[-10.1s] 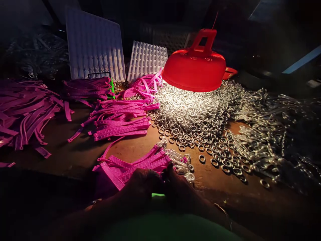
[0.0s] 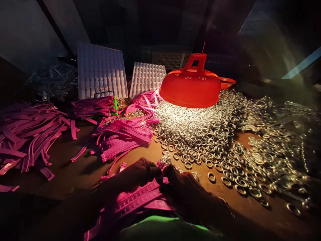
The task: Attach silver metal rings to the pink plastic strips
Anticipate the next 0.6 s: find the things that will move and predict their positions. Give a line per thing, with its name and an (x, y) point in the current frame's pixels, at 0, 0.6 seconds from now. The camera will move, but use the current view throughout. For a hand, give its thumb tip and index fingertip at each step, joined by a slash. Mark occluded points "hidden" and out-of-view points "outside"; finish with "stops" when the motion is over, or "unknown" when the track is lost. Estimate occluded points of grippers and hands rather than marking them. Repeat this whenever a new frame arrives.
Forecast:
pink plastic strip: (161, 178) (164, 203)
left hand: (163, 166)/(158, 178) (168, 196)/(163, 209)

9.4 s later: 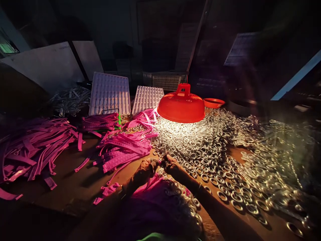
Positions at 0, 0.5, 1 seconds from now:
pink plastic strip: hidden (157, 169) (162, 190)
right hand: (163, 163)/(165, 164) (164, 162)/(165, 163) (167, 207)/(163, 196)

